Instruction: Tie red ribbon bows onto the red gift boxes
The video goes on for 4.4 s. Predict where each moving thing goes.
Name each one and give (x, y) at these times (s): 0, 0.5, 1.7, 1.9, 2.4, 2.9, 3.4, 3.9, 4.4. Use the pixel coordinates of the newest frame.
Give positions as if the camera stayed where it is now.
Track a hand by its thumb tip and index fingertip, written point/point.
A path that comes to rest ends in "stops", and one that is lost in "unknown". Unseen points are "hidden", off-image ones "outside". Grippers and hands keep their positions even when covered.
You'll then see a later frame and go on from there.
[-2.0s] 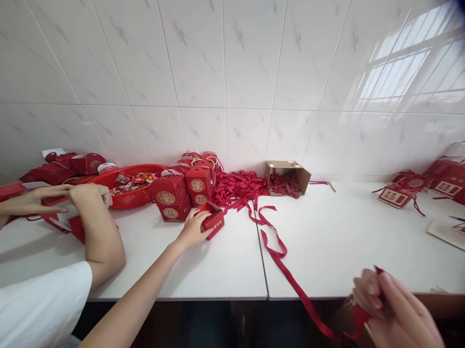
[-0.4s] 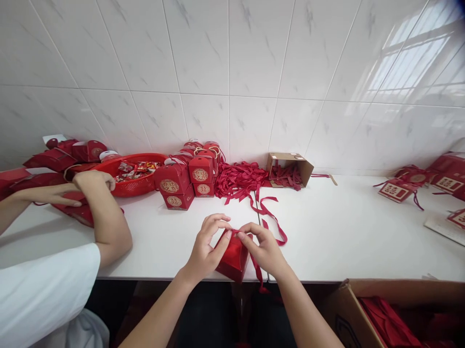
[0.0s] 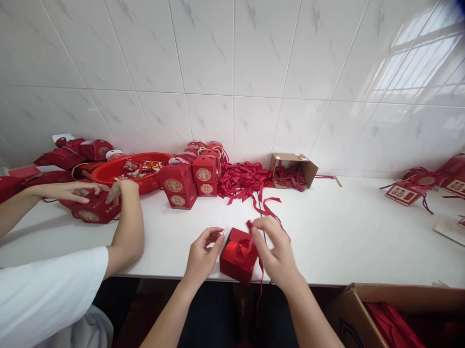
red satin ribbon: (256, 251) (234, 240) (232, 242) (249, 245) (252, 245) (249, 242) (247, 241) (247, 240) (255, 236)
left hand: (225, 236)/(225, 233) (228, 240)/(227, 234) (211, 237)/(211, 234) (235, 241)/(234, 236) (214, 246)/(216, 252) (222, 242)/(222, 232) (216, 245)/(214, 246) (194, 227)/(191, 227) (234, 205)/(233, 199)
right hand: (260, 234)/(254, 240) (239, 241)/(239, 252) (264, 255)/(264, 246) (265, 249)/(264, 252) (286, 250)/(284, 255) (288, 252)/(282, 247) (283, 247)/(283, 246) (304, 232)/(303, 229) (285, 208)/(278, 206)

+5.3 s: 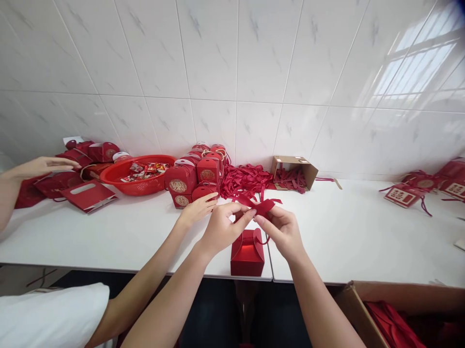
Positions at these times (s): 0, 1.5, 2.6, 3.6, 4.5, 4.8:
small red gift box: (247, 253) (251, 249) (251, 257) (253, 268) (250, 259) (253, 258)
red satin ribbon: (253, 210) (254, 236) (254, 240) (257, 249) (253, 244) (257, 243)
left hand: (255, 215)/(257, 217) (241, 239)/(235, 240) (245, 250)/(254, 243) (246, 258)/(254, 262) (236, 243)/(232, 255) (236, 246)/(234, 254)
right hand: (257, 215)/(250, 208) (262, 238)/(262, 227) (251, 249)/(253, 257) (256, 262)/(256, 264) (268, 257)/(269, 259) (273, 263)/(274, 264)

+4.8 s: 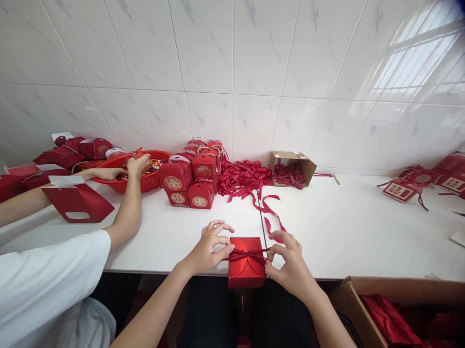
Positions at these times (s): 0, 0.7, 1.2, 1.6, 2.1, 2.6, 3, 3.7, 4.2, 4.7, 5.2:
small red gift box: (246, 263) (262, 265) (373, 180) stops
red satin ribbon: (247, 254) (264, 251) (377, 171) stops
red gift box with cord handle: (201, 196) (201, 196) (201, 196) (201, 196) (201, 196) (201, 196) (203, 194) (239, 249) stops
red satin ribbon: (273, 214) (266, 209) (251, 205) (255, 208) (258, 245) (261, 253) (283, 263) (259, 244) (281, 254) (267, 243) (264, 240)
left hand: (232, 244)/(230, 252) (260, 217)/(259, 208) (245, 216)/(244, 210) (258, 223)/(257, 221) (229, 253)/(226, 262) (218, 210)/(216, 209) (214, 198)/(205, 191) (238, 274)/(232, 220) (232, 237)/(231, 228) (233, 243)/(247, 233) (241, 236)/(245, 237)
right hand: (270, 261)/(271, 263) (268, 288)/(265, 247) (274, 241)/(280, 231) (270, 241)/(267, 233) (272, 247)/(272, 236) (256, 256)/(254, 270) (306, 261)/(298, 263) (256, 259)/(249, 263) (288, 245)/(289, 261) (261, 234)/(264, 247) (258, 231)/(262, 244)

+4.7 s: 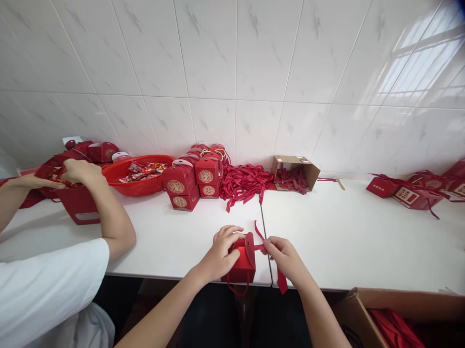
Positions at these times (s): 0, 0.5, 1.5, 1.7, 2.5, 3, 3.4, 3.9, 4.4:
red gift box with cord handle: (240, 260) (240, 260) (233, 262) (236, 268) (239, 265) (244, 266) (247, 266) stops
red satin ribbon: (269, 251) (266, 247) (242, 244) (248, 241) (236, 251) (233, 247) (250, 249) (254, 253) (254, 251)
left hand: (235, 250)/(249, 239) (243, 243)/(247, 244) (217, 238)/(222, 232) (221, 241)/(224, 235) (222, 240)/(223, 250) (210, 240)/(210, 241) (236, 248)/(231, 256) (221, 255)/(221, 265) (219, 247)/(223, 244)
right hand: (264, 241)/(266, 254) (260, 238)/(265, 252) (242, 236)/(245, 251) (229, 243)/(233, 256) (241, 236)/(237, 237) (263, 258)/(259, 246) (267, 253)/(272, 253) (280, 259)/(284, 277) (289, 254)/(284, 253)

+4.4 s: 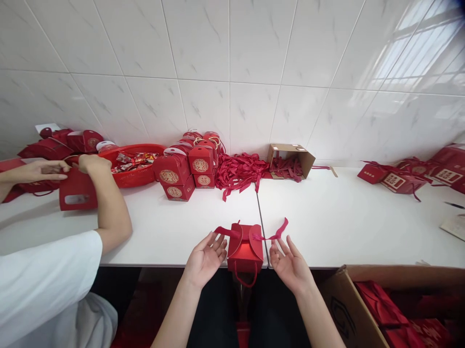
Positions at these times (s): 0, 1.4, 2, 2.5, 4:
red satin ribbon: (250, 237) (257, 229) (258, 230) (256, 230) (244, 225)
left hand: (215, 235)/(219, 232) (232, 189)/(234, 198) (233, 182)/(233, 197) (230, 182)/(234, 184) (249, 208)/(244, 221)
right hand: (284, 238)/(278, 238) (288, 194)/(285, 189) (281, 196)/(278, 195) (280, 196)/(276, 193) (266, 223)/(251, 233)

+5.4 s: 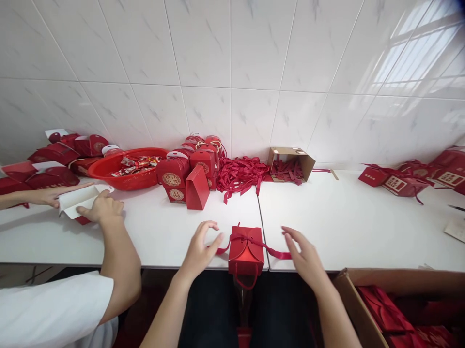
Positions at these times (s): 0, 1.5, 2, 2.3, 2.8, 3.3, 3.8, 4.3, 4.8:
red gift box with cord handle: (246, 251) (254, 256) (254, 259) (254, 253) (253, 252) (249, 254) (259, 242) (398, 181) (398, 181)
red satin ribbon: (246, 240) (252, 244) (253, 247) (253, 246) (252, 244) (249, 244) (260, 229) (415, 176) (415, 176)
red satin ribbon: hidden hidden hidden hidden hidden hidden hidden (229, 195) (266, 219)
left hand: (219, 235)/(218, 233) (246, 248)/(255, 246) (247, 248)/(252, 253) (234, 243)/(237, 246) (239, 240)/(235, 250) (229, 236)/(231, 240) (215, 228)/(216, 223) (230, 209)/(228, 204) (264, 258)/(269, 240)
right hand: (287, 238)/(282, 230) (254, 247)/(254, 252) (258, 253)/(257, 257) (267, 248)/(269, 251) (271, 244)/(272, 249) (270, 251)/(271, 254) (268, 255)/(280, 220) (288, 239)/(300, 227) (274, 233)/(265, 233)

